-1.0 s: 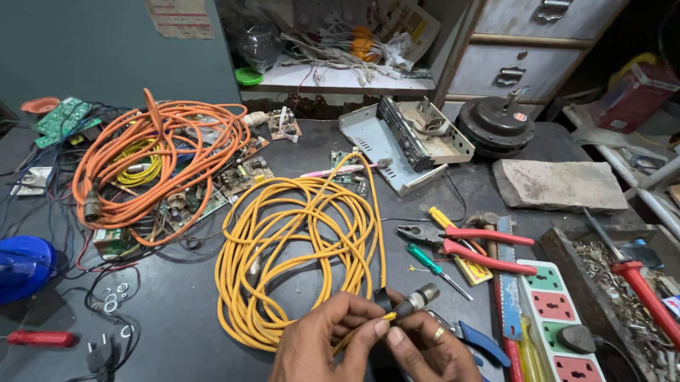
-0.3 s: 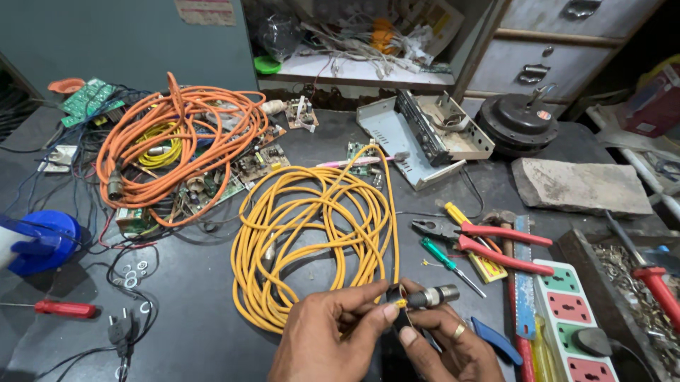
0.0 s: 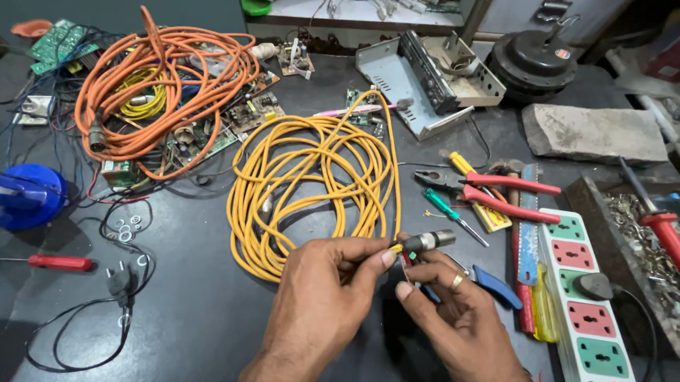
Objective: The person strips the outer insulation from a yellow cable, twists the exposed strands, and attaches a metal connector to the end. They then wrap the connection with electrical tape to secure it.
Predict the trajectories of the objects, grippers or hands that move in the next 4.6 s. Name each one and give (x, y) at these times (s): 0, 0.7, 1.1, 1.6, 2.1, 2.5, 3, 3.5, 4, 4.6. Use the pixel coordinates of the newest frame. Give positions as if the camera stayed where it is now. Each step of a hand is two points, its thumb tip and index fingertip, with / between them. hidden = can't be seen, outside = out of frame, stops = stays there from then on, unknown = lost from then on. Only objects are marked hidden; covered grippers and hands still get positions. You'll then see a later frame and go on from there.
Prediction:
black electrical tape roll: (407, 274) (401, 288) (396, 279) (430, 245) (401, 233) (401, 239) (387, 263) (393, 277) (395, 286) (415, 296)
metal XLR connector: (430, 241) (421, 250) (416, 250) (421, 261) (437, 269) (444, 267) (431, 254) (431, 244) (419, 235) (410, 246)
left hand: (384, 257)/(383, 245) (372, 261)/(369, 251) (375, 258)/(376, 250) (396, 280)/(400, 269) (398, 265)/(387, 265) (397, 265)/(397, 276) (382, 263)/(377, 254) (380, 264)/(384, 248) (378, 254)/(373, 248) (389, 265)/(390, 250)
right hand: (407, 298)/(405, 282) (403, 300)/(398, 299) (409, 294)/(396, 296) (446, 265)/(432, 252) (403, 300)/(409, 300) (403, 283)/(402, 255) (401, 284)/(396, 279) (403, 283)/(400, 280) (404, 295)/(404, 296) (424, 289)/(418, 296)

